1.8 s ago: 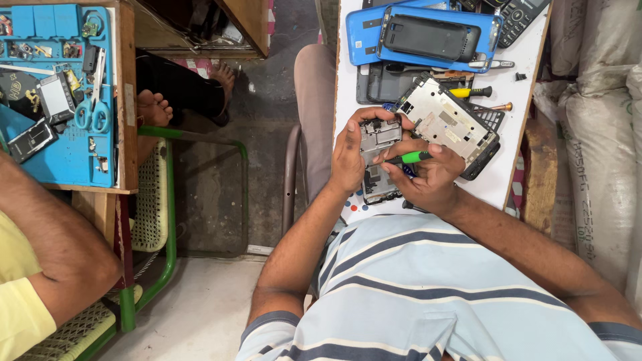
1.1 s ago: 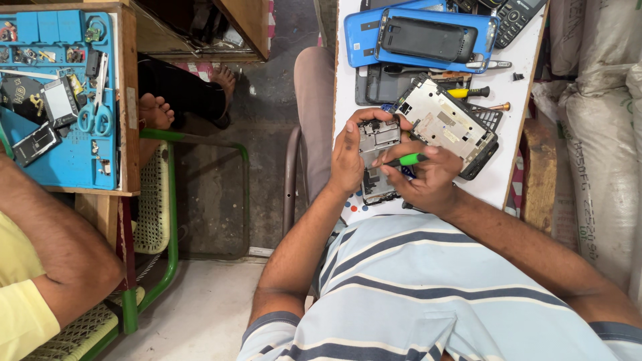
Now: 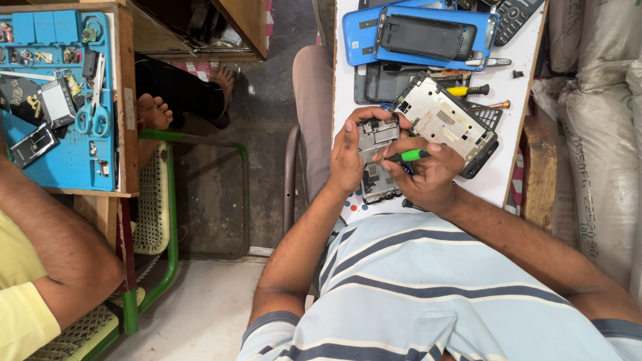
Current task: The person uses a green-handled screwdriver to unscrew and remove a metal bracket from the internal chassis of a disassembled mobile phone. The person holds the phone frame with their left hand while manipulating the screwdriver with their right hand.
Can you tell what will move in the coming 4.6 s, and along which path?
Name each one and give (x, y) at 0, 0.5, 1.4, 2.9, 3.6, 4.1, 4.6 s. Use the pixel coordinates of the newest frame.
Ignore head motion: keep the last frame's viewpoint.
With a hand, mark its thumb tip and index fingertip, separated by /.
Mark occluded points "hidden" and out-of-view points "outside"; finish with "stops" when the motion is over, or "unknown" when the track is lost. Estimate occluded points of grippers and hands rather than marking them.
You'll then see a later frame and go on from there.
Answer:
gray metal phone frame: (379, 160) (378, 160) (380, 158) (383, 173) (390, 197) stops
green-handled screwdriver: (408, 155) (408, 157) (404, 158) (423, 153) (465, 146) (452, 147) (458, 151)
left hand: (346, 122)/(383, 117) (344, 119)/(381, 117) (345, 119)/(382, 114) (346, 132)/(388, 124) (390, 167)/(403, 150) (401, 153)/(405, 152) (403, 161)/(400, 161)
right hand: (388, 162)/(425, 150) (387, 163)/(421, 151) (383, 163)/(415, 152) (401, 168)/(441, 128) (431, 153)/(498, 124) (423, 157)/(482, 128) (427, 154)/(453, 108)

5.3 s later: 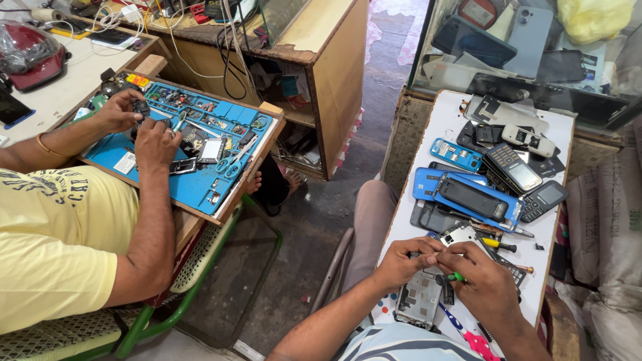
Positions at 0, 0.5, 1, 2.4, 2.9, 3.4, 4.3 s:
gray metal phone frame: (420, 292) (420, 291) (418, 284) (420, 265) (421, 272) (422, 276) (422, 280)
green-handled screwdriver: (454, 277) (536, 278) (545, 289) (463, 268) (487, 252) (464, 258) hidden
left hand: (436, 260)/(439, 261) (427, 245)/(438, 258) (409, 237)/(418, 244) (388, 223)/(425, 217) (391, 226)/(435, 231) (405, 238)/(437, 238) (403, 240)/(434, 241)
right hand: (447, 271)/(438, 255) (524, 262)/(524, 253) (522, 275)/(528, 258) (447, 255)/(445, 248) (477, 242)/(459, 227) (497, 241)/(438, 252) (472, 256)/(447, 247)

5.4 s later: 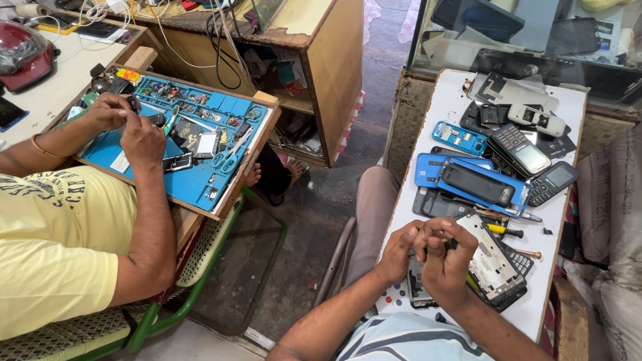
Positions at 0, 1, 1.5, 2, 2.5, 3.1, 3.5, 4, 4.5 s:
green-handled screwdriver: (448, 244) (453, 236) (446, 249) (440, 261) (434, 273) hidden hidden hidden hidden
left hand: (410, 227)/(435, 230) (397, 224)/(433, 232) (393, 222)/(435, 233) (391, 220)/(431, 230) (393, 224)/(431, 234) (410, 237)/(432, 235) (409, 233)/(431, 233) (408, 229)/(431, 232) (408, 226)/(430, 230)
right hand: (430, 241)/(443, 224) (441, 238)/(449, 226) (436, 249)/(443, 241) (429, 257)/(425, 252) (447, 267)/(428, 264) (448, 260)/(416, 254) (461, 264)/(428, 268) (429, 260)/(408, 276) (449, 270)/(422, 276)

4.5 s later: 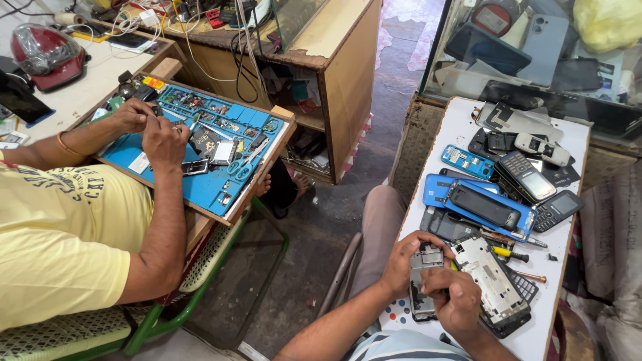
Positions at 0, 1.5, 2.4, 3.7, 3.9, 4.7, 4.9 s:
green-handled screwdriver: hidden hidden (460, 277) (451, 275) (450, 273) (446, 280) (446, 279)
right hand: (457, 284)/(428, 290) (439, 279)/(418, 288) (491, 270)/(441, 286) (485, 270)/(435, 285) (484, 266)/(435, 284) (475, 272)/(435, 289) (472, 267)/(433, 286)

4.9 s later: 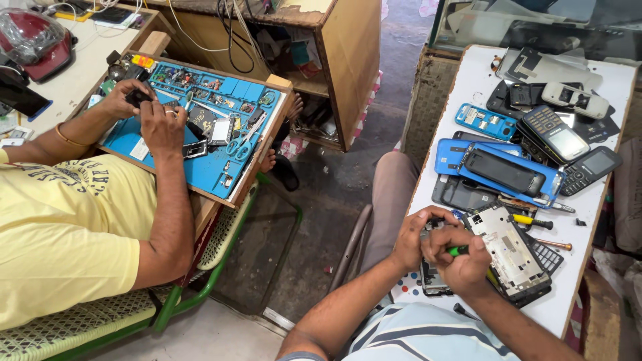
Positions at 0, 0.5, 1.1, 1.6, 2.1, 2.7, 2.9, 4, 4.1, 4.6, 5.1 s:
right hand: (482, 238)/(440, 258) (482, 236)/(440, 257) (478, 232)/(438, 253) (469, 229)/(432, 252) (477, 238)/(432, 253) (471, 238)/(429, 251) (468, 239)/(428, 252) (459, 239)/(425, 248) (461, 239)/(425, 247) stops

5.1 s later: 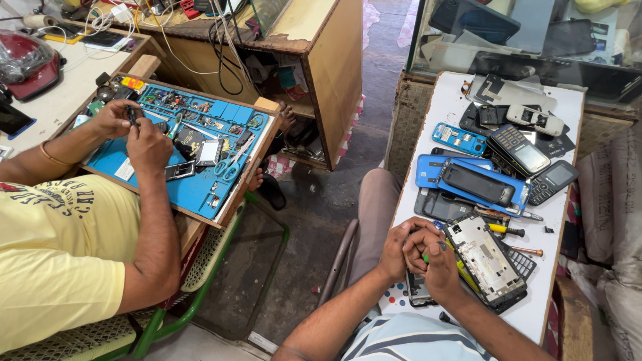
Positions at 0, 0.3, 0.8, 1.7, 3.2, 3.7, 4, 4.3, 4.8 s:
gray metal phone frame: (421, 269) (425, 268) (422, 265) (460, 286) (478, 289) (456, 264) (451, 259) (450, 257) (443, 254)
green-handled screwdriver: (427, 258) (447, 261) (481, 285) (499, 300) (524, 327) (511, 337) (505, 340) (500, 341) (494, 345)
left hand: (405, 221)/(434, 232) (408, 223)/(433, 230) (400, 219)/(426, 227) (439, 250)/(466, 243) (468, 278)/(491, 284) (430, 245)/(470, 236) (424, 237)/(466, 231) (422, 238)/(463, 231) (416, 234)/(453, 227)
right hand: (438, 246)/(408, 251) (446, 245)/(420, 252) (515, 268)/(460, 271) (467, 299)/(479, 277) (498, 316)/(507, 299) (483, 323)/(487, 312) (476, 325)/(480, 312) (471, 326)/(474, 314) (468, 328)/(463, 309)

